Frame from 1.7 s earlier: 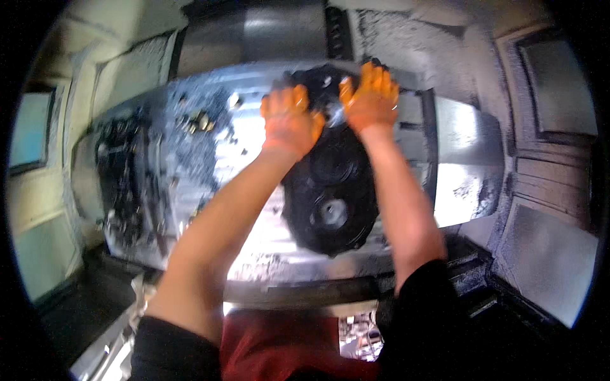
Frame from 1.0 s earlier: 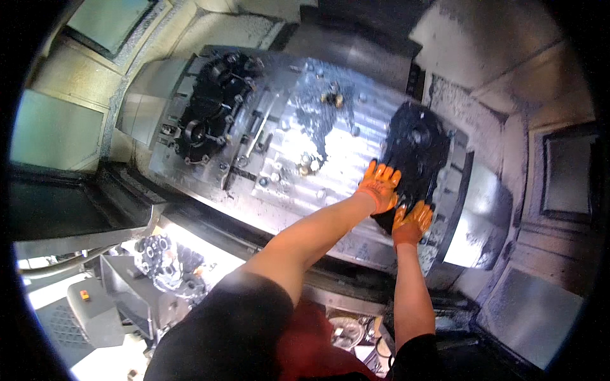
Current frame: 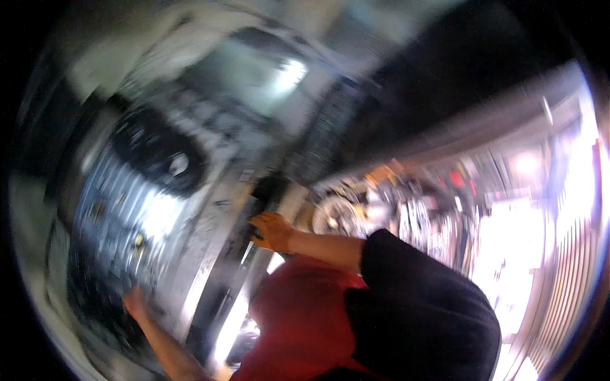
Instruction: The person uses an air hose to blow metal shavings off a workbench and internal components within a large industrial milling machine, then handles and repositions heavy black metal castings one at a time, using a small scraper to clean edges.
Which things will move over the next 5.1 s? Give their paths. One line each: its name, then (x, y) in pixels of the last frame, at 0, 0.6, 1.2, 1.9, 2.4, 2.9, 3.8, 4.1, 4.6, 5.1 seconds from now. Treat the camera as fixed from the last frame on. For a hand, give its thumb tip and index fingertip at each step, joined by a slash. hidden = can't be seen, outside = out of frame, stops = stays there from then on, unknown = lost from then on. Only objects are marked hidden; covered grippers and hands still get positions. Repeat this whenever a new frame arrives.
small dark hammer: hidden hidden (400, 213) (255, 184) (106, 115) (107, 121) (104, 117) (111, 122) (180, 174) (198, 155)
left hand: (132, 287)/(127, 288) (231, 301)/(224, 295) (307, 304)/(296, 298) (263, 206)/(258, 194) (162, 155)/(155, 149) (161, 155)/(157, 147) (168, 156)/(159, 152) (165, 152)/(157, 148) (157, 156)/(150, 147) (154, 155)/(145, 149)
right hand: (253, 237)/(254, 218) (382, 215)/(394, 210) (400, 213)/(405, 199) (252, 188)/(249, 182) (103, 115)/(107, 105) (104, 124)/(106, 114) (100, 119)/(102, 110) (104, 124)/(108, 112) (179, 179)/(177, 168) (195, 147)/(197, 142)

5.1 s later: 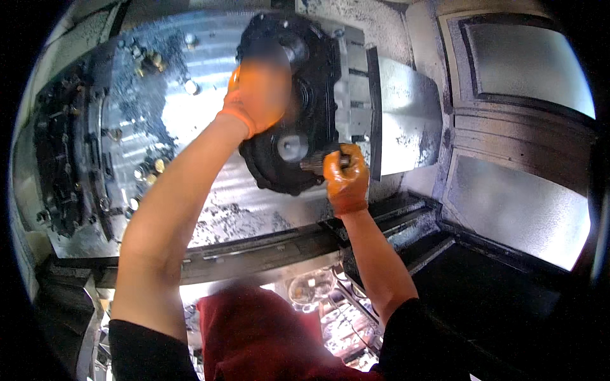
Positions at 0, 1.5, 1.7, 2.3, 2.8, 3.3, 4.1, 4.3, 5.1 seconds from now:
black oval metal casting: (297, 98) (297, 98) (297, 98) (297, 98) (295, 101) (285, 103) (286, 100) (286, 99) (290, 103)
small dark hammer: (322, 163) (350, 338) (371, 327) hidden hidden hidden hidden hidden hidden
left hand: (279, 97)/(280, 79) (251, 181)/(251, 159) (214, 252)/(210, 240) (193, 290)/(184, 281) (278, 122)/(273, 91) (272, 118)/(267, 95) (272, 111)/(264, 87) (268, 107)/(257, 82) (252, 54)/(244, 48)
right hand: (330, 153)/(335, 149) (359, 340)/(354, 334) (380, 327)/(374, 322) (385, 323)/(383, 320) (314, 179)/(338, 156) (302, 155)/(322, 135) (300, 148)/(323, 129) (301, 147)/(324, 129) (337, 70)/(342, 78)

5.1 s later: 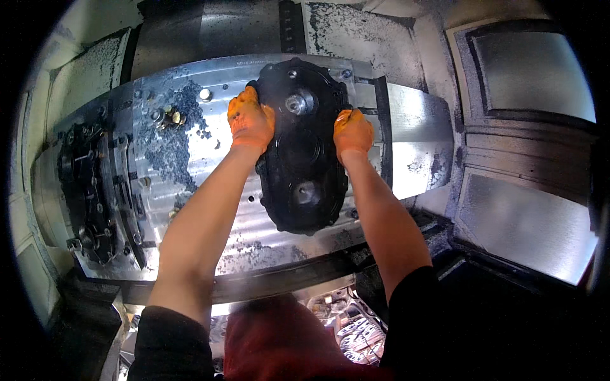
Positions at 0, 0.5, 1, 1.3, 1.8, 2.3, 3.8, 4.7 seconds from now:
black oval metal casting: (302, 148) (303, 149) (312, 194) (300, 193) (302, 189) (302, 189) (298, 137) (303, 146)
left hand: (263, 105)/(254, 99) (263, 97)/(249, 87) (294, 209)/(297, 192) (288, 192)/(301, 172) (299, 202)/(308, 176) (294, 204)/(306, 180) (306, 223)/(304, 211) (296, 220)/(289, 210)
right hand: (344, 113)/(349, 119) (334, 160)/(353, 149) (328, 277)/(338, 264) (285, 306)/(275, 296) (277, 296)/(264, 289) (278, 282)/(264, 277) (309, 169)/(321, 137) (304, 164)/(317, 140)

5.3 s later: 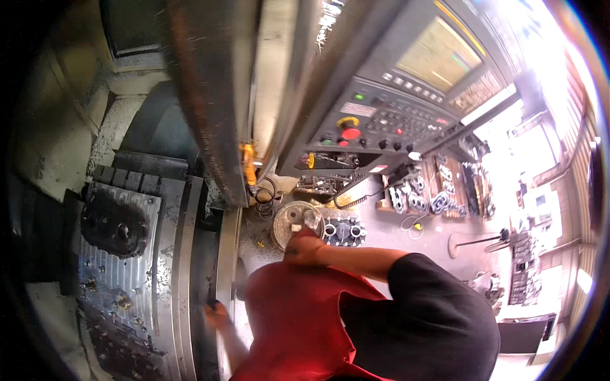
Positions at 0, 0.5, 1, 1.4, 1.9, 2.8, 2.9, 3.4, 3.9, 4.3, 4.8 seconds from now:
left hand: (213, 302)/(207, 300) (187, 303)/(181, 298) (137, 244)/(126, 244) (141, 240)/(132, 242) (138, 241)/(128, 241) (113, 243)/(105, 245) (112, 243)/(104, 244) (92, 232)/(89, 234) (92, 233)/(92, 236) (91, 231)/(89, 235) (91, 227)/(87, 231)
right hand: (289, 257)/(289, 249) (275, 238)/(275, 227) (140, 215)/(135, 196) (138, 223)/(130, 204) (146, 223)/(136, 207) (134, 202)/(138, 200) (134, 203)/(139, 201) (103, 189)/(106, 184) (103, 189)/(107, 185) (92, 187)/(94, 177) (94, 193)/(95, 183)

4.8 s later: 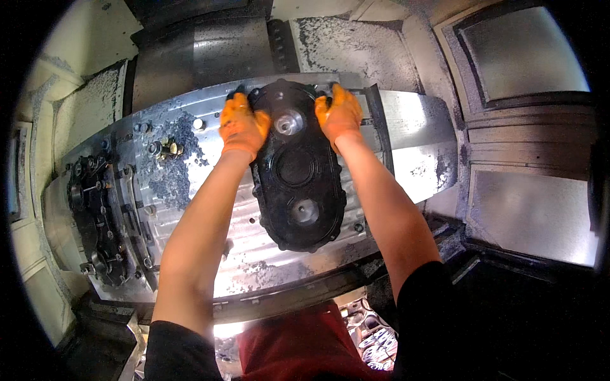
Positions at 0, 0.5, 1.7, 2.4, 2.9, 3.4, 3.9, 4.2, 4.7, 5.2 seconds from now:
long steel wrench: (134, 217) (134, 217) (134, 217) (134, 217) (134, 217) (134, 217) (134, 217) (134, 217) (144, 212) (233, 348)
left hand: (262, 114)/(249, 103) (253, 114)/(246, 109) (279, 174)/(271, 159) (279, 171)/(271, 154) (269, 184)/(258, 164) (235, 330)/(233, 326) (222, 353)/(209, 343) (197, 316)/(179, 302) (161, 239)/(153, 232) (224, 363)/(232, 357)
right hand: (319, 99)/(332, 90) (331, 105)/(339, 107) (313, 179)/(329, 160) (312, 177)/(329, 158) (316, 192)/(340, 171) (340, 337)/(344, 330) (336, 353)/(338, 349) (345, 353)/(345, 350) (329, 357)/(330, 351) (278, 345)/(288, 333)

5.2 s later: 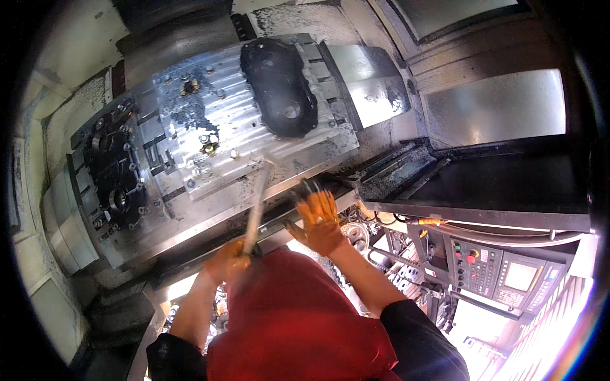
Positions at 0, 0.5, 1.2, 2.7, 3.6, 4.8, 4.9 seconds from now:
long steel wrench: (255, 210) (329, 172) (313, 154) (286, 37) (277, 41) (281, 44) (276, 43)
left hand: (248, 260)/(254, 250) (260, 185)/(270, 181) (326, 178)/(324, 173) (243, 124)/(235, 107) (245, 124)/(238, 108) stops
right hand: (294, 223)/(299, 199) (328, 201)/(328, 206) (314, 171)/(310, 182) (300, 29)/(307, 29) (275, 36)/(281, 36) stops

